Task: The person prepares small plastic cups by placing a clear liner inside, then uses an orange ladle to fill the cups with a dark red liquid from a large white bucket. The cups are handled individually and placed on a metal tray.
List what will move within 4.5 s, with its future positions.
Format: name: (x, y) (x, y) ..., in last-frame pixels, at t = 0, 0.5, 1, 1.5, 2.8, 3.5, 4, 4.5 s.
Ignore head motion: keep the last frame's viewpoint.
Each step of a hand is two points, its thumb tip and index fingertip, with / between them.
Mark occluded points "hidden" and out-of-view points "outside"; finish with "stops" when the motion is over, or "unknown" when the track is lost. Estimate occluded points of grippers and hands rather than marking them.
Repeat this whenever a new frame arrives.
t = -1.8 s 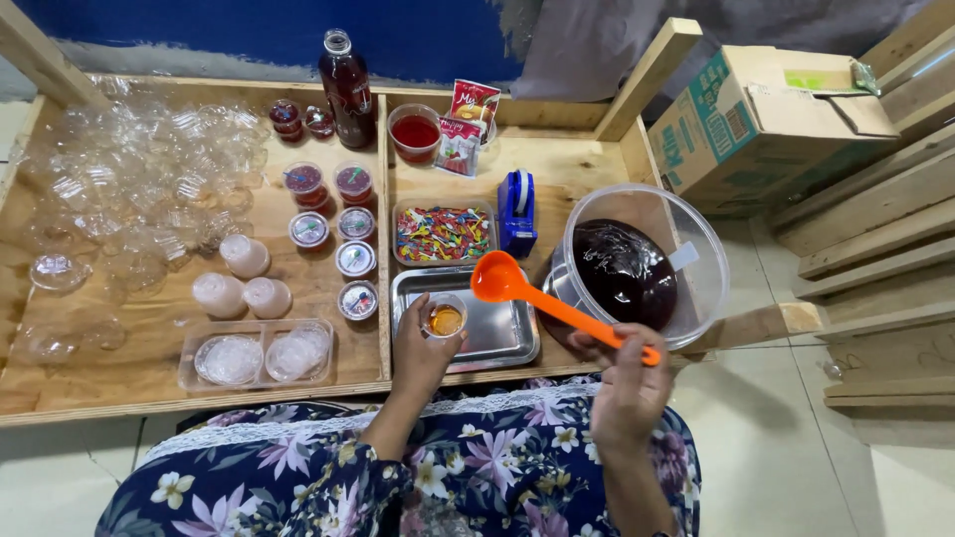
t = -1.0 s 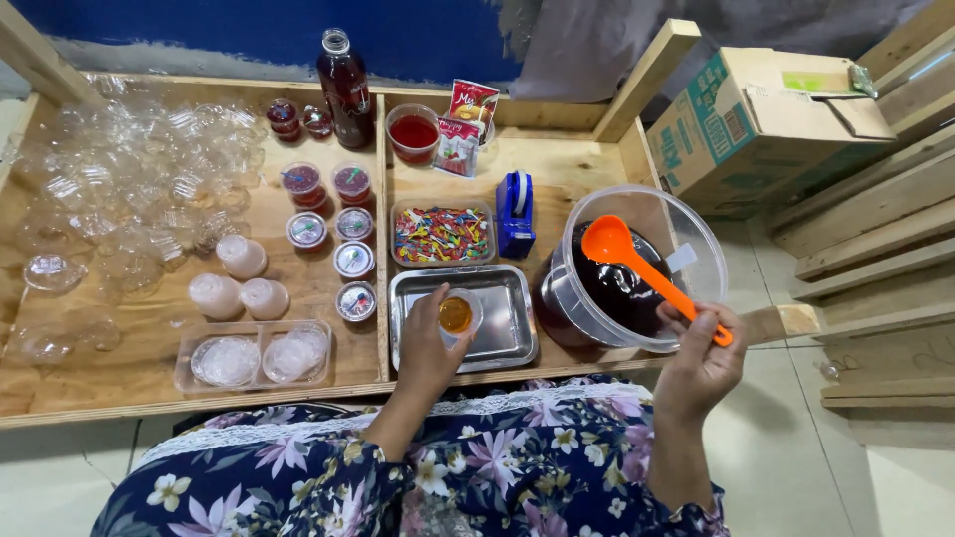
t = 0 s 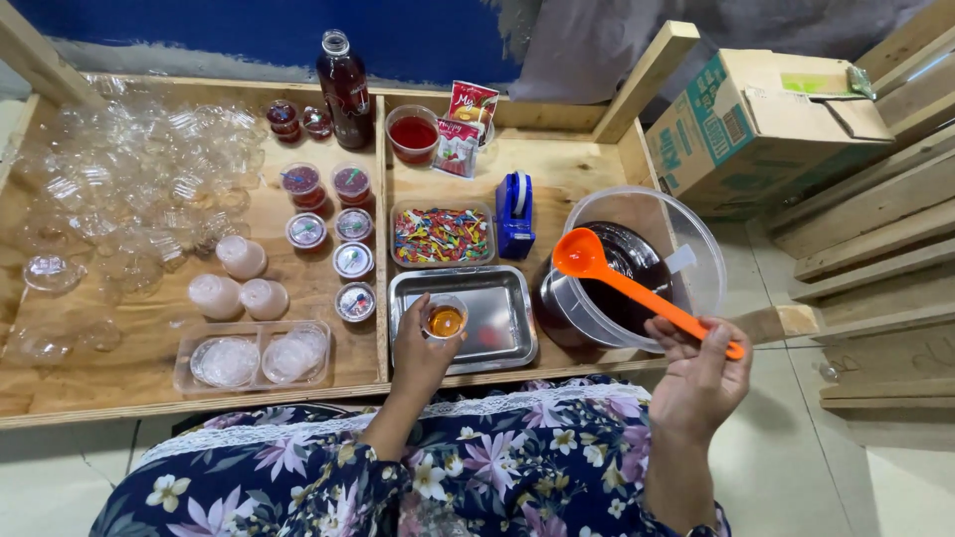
orange plastic ladle: (630, 286) (481, 318) (648, 278) (648, 293) (542, 296) (643, 292) (653, 286) (490, 313)
small clear plastic cup: (445, 319) (444, 320) (460, 319) (464, 321) (444, 311) (467, 317) (445, 316) (437, 317)
left hand: (463, 338)/(425, 295) (459, 339)/(427, 295) (473, 343)/(450, 290) (477, 344)/(455, 290) (461, 334)/(427, 288) (479, 339)/(457, 284) (465, 337)/(430, 291) (454, 335)/(420, 294)
right hand: (732, 328)/(716, 322) (520, 387)/(518, 375) (698, 308)/(695, 302) (692, 309)/(686, 309) (607, 350)/(599, 334) (677, 305)/(675, 306) (751, 328)/(736, 320) (540, 365)/(533, 354)

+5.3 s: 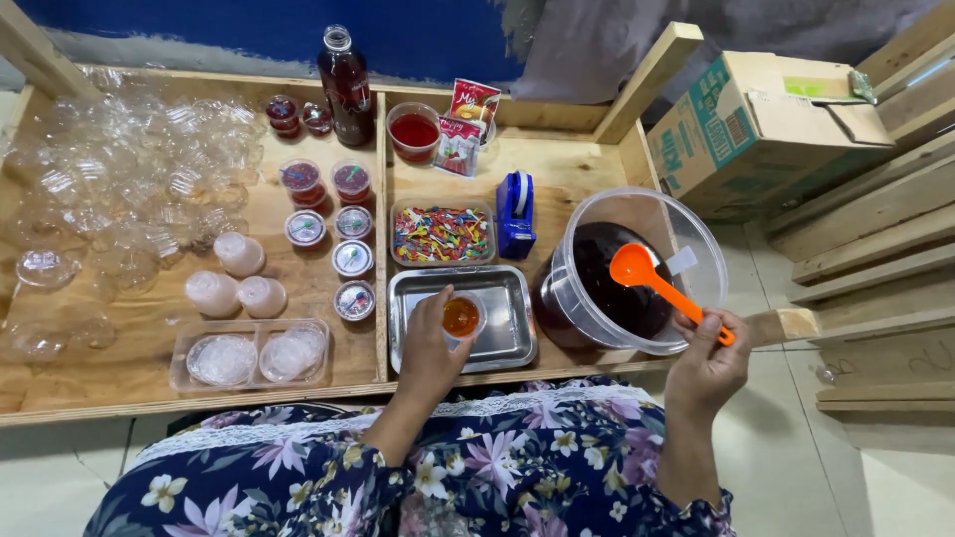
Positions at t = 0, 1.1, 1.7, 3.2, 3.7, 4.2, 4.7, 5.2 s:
orange plastic ladle: (661, 286) (634, 290) (485, 318) (659, 288) (487, 314) (492, 299) (510, 296) (505, 304)
small clear plastic cup: (461, 316) (440, 318) (441, 315) (452, 319) (436, 320) (429, 315) stops
left hand: (471, 339)/(450, 286) (456, 339)/(424, 294) (455, 337)/(423, 292) (468, 342)/(437, 294) (450, 339)/(420, 296) (438, 333)/(412, 291) (434, 332)/(418, 289) (432, 336)/(415, 297)
right hand: (716, 317)/(712, 312) (738, 333)/(723, 325) (518, 382)/(514, 372) (756, 326)/(741, 319) (533, 354)/(527, 345) (493, 325)/(487, 317) (530, 351)/(525, 343) (506, 346)/(513, 334)

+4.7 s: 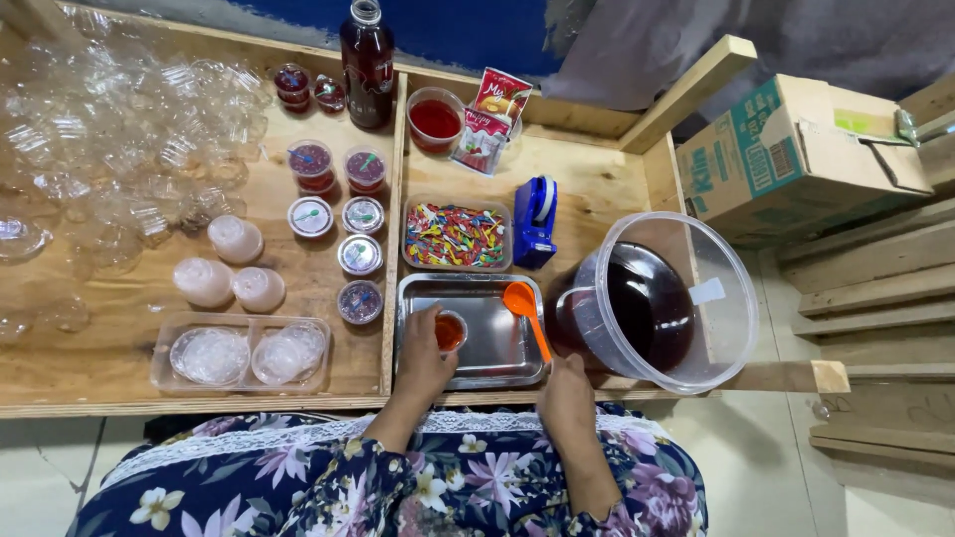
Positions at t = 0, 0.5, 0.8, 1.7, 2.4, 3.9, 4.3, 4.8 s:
orange plastic ladle: (531, 316) (525, 323) (528, 322) (531, 336) stops
small clear plastic cup: (446, 331) (445, 334) (448, 335) (433, 331) (433, 331) (449, 343) (457, 342) (465, 352)
left hand: (453, 354)/(440, 306) (450, 357)/(435, 313) (455, 366)/(435, 313) (284, 297)/(287, 286) (274, 308)/(273, 295) (436, 347)/(431, 341) (461, 342)/(445, 322) (461, 353)/(458, 331)
right hand: (553, 384)/(547, 374) (527, 376)/(534, 362) (512, 373)/(517, 359) (286, 342)/(294, 326) (335, 327)/(338, 311) (464, 337)/(460, 330) (476, 334)/(475, 326) (473, 336)/(478, 318)

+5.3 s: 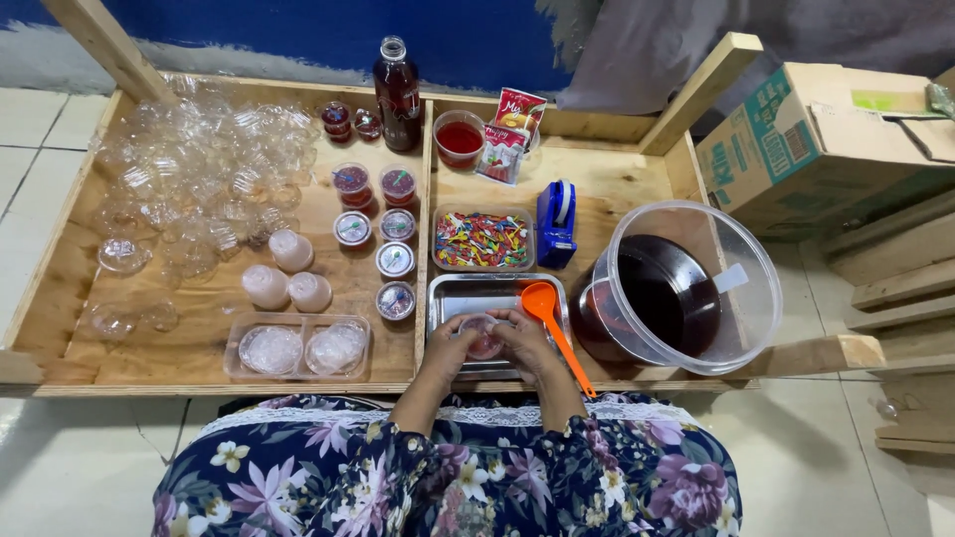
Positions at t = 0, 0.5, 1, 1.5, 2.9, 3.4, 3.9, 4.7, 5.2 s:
left hand: (483, 335)/(486, 319) (489, 327)/(467, 322) (485, 333)/(473, 321) (480, 331)/(466, 320) (478, 333)/(462, 324) (482, 333)/(464, 325) (485, 334)/(477, 326) (488, 338)/(470, 328) (480, 334)/(469, 321)

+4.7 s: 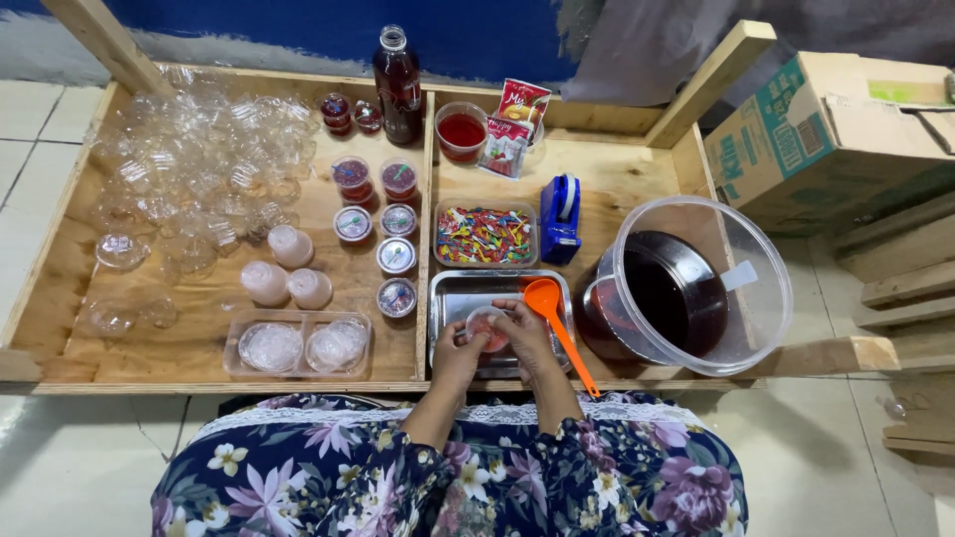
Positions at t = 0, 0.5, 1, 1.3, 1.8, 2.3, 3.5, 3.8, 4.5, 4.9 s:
small clear plastic cup: (488, 333) (480, 329) (479, 321) (479, 312) stops
tiny colored plastic spoon: hidden hidden hidden hidden hidden (498, 230) (483, 308) (484, 310) (479, 308) (476, 307)
left hand: (490, 336)/(472, 324) (483, 331)/(471, 318) (474, 326)/(455, 306) (482, 258)/(472, 238) (492, 204)/(487, 201) (488, 233)/(486, 221) (475, 306)/(466, 317) (470, 322)/(471, 313) (523, 252)/(524, 251) (549, 234)/(553, 243)
right hand: (489, 319)/(494, 303) (482, 319)/(487, 311) (490, 301)/(502, 296) (516, 242)/(516, 235) (505, 208)/(502, 202) (505, 223)/(507, 213) (483, 315)/(483, 309) (492, 316)/(491, 310) (556, 241)/(558, 236) (564, 230)/(569, 233)

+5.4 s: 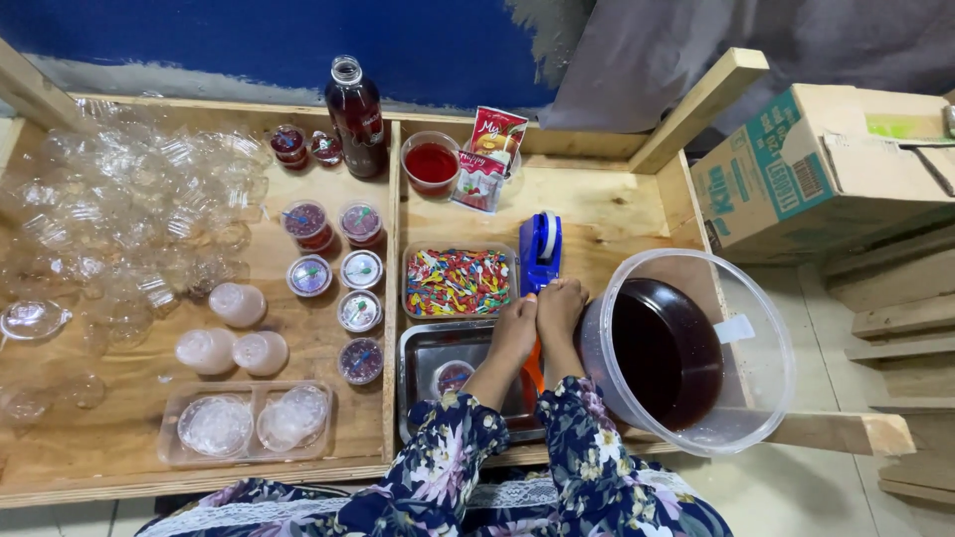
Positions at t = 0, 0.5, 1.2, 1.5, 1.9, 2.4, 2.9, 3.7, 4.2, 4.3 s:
strip of clear tape: hidden (541, 298) (509, 320) (471, 358) (442, 401) (429, 421) (435, 426) (452, 423) stops
left hand: (537, 299)/(540, 303) (535, 293)/(546, 303) (505, 324)/(503, 318) (466, 362)/(465, 358) (444, 401)/(445, 398) (434, 441)/(435, 421) (437, 438)/(441, 434) (457, 449)/(448, 432) (445, 442)/(449, 446) (444, 442)/(450, 447)
right hand: (556, 283)/(556, 285) (547, 301)/(548, 306) (515, 321)/(516, 315) (474, 364)/(473, 359) (447, 403)/(449, 412) (434, 425)/(438, 408) (435, 430)/(437, 422) (463, 406)/(463, 400) (465, 400)/(468, 398) (461, 401)/(460, 404)

